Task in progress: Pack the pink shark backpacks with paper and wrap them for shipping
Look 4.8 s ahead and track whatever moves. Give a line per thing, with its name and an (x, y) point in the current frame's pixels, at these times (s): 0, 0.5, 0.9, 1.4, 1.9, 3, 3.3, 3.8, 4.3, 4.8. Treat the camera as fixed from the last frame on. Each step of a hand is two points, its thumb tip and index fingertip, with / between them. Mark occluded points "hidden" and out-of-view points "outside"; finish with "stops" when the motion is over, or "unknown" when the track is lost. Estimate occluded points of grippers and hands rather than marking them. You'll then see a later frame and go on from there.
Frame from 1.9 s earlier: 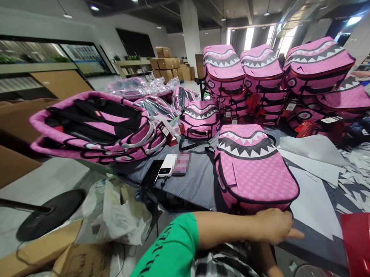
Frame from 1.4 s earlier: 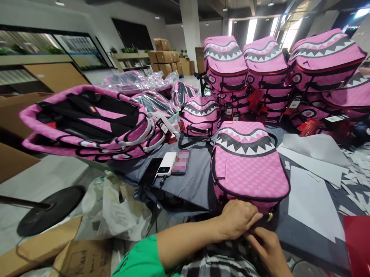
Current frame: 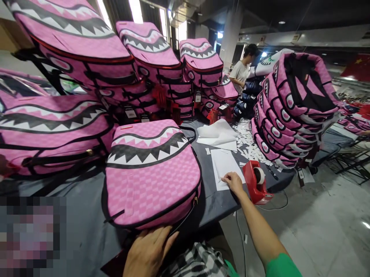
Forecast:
thin white wrapping paper sheet: (227, 168) (225, 176) (202, 226) (191, 235) (166, 242) (185, 222) (189, 215) (175, 231) (181, 232) (180, 227)
left hand: (174, 232)/(173, 226) (219, 232)/(214, 201) (200, 231)/(204, 240) (175, 264)/(186, 242) (134, 234)/(140, 236) (163, 243)/(171, 238) (171, 235)/(174, 230) (160, 244)/(163, 237) (171, 242)/(164, 240) (167, 245)/(155, 249)
right hand: (222, 179)/(224, 181) (220, 185)/(222, 189) (201, 234)/(193, 218) (192, 237)/(189, 242) (193, 221)/(183, 214) (199, 198)/(204, 202) (204, 188)/(211, 190) (193, 214)/(188, 211) (195, 217)/(193, 221) (197, 211)/(193, 206)

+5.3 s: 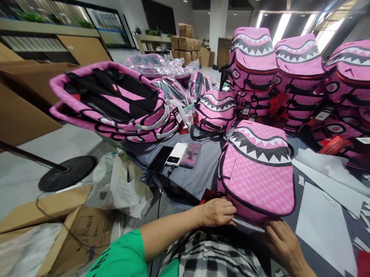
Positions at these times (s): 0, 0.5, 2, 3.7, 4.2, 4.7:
pink shark backpack: (257, 171) (267, 161) (270, 165) (260, 175) (258, 175) (254, 177)
thin white wrapping paper sheet: (249, 225) (263, 205) (275, 195) hidden hidden (254, 229)
left hand: (238, 225)/(227, 218) (243, 196)/(244, 194) (241, 180)/(252, 184) (236, 218)/(231, 215) (235, 221)/(227, 221) (236, 228)/(230, 227)
right hand: (268, 231)/(263, 230) (286, 213)/(283, 208) (306, 207)/(299, 209) unknown

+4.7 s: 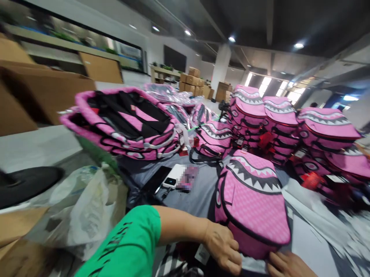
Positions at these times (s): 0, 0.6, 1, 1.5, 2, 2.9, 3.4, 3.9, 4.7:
pink shark backpack: (252, 204) (250, 196) (251, 197) (252, 196) (252, 198) (260, 188) (256, 187) (261, 194) (261, 193)
thin white wrapping paper sheet: (253, 265) (252, 262) (261, 267) (253, 268) (241, 253) (282, 251) (279, 250) (276, 254) (275, 249)
piece of clear tape: hidden hidden hidden hidden hidden outside outside outside (264, 256)
left hand: (234, 265)/(228, 264) (231, 262)/(241, 270) (257, 265)/(246, 271) (248, 272)/(241, 271) (224, 236)/(236, 242) (280, 263)/(263, 263) (268, 263)/(264, 252) outside/(268, 255) (267, 258)/(271, 255)
right hand: (274, 261)/(271, 271) (284, 264)/(279, 268) (283, 259)/(271, 264) (263, 267)/(263, 269) (255, 263)/(254, 265) outside outside outside (259, 251)/(258, 253)

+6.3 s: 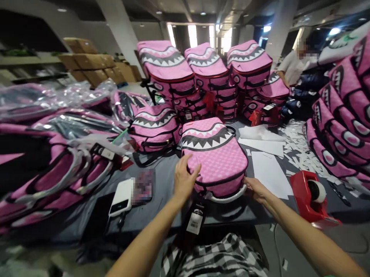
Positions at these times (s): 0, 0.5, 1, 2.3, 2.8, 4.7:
pink shark backpack: (214, 158) (250, 148) (221, 164) (206, 160) (209, 161) (212, 165)
thin white wrapping paper sheet: (227, 199) hidden hidden (189, 208) stops
left hand: (201, 164)/(194, 155) (223, 180)/(226, 173) (192, 193)/(201, 203) (190, 190)/(193, 174) (230, 207)/(239, 202) (221, 206)/(225, 219)

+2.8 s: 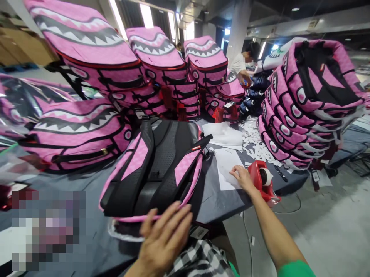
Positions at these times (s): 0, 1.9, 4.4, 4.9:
pink shark backpack: (156, 171) (163, 175) (154, 180) (150, 185)
thin white wrapping paper sheet: (230, 168) hidden (212, 223) (214, 219)
left hand: (185, 220)/(193, 212) (176, 221)/(183, 233) unknown

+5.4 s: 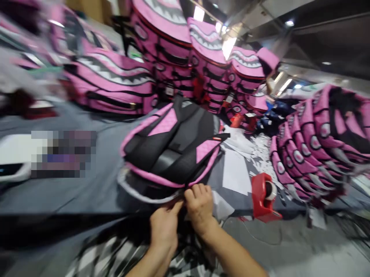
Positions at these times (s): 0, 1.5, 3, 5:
pink shark backpack: (172, 148) (166, 145) (178, 146) (188, 168)
thin white wrapping paper sheet: (222, 206) (207, 205) (189, 193) hidden
left hand: (183, 198)/(178, 198) (193, 195)/(192, 195) (195, 194)/(192, 191) (182, 113)/(170, 105)
right hand: (185, 191)/(184, 198) (239, 192)/(237, 191) (193, 191)/(194, 193) (230, 186)/(228, 184)

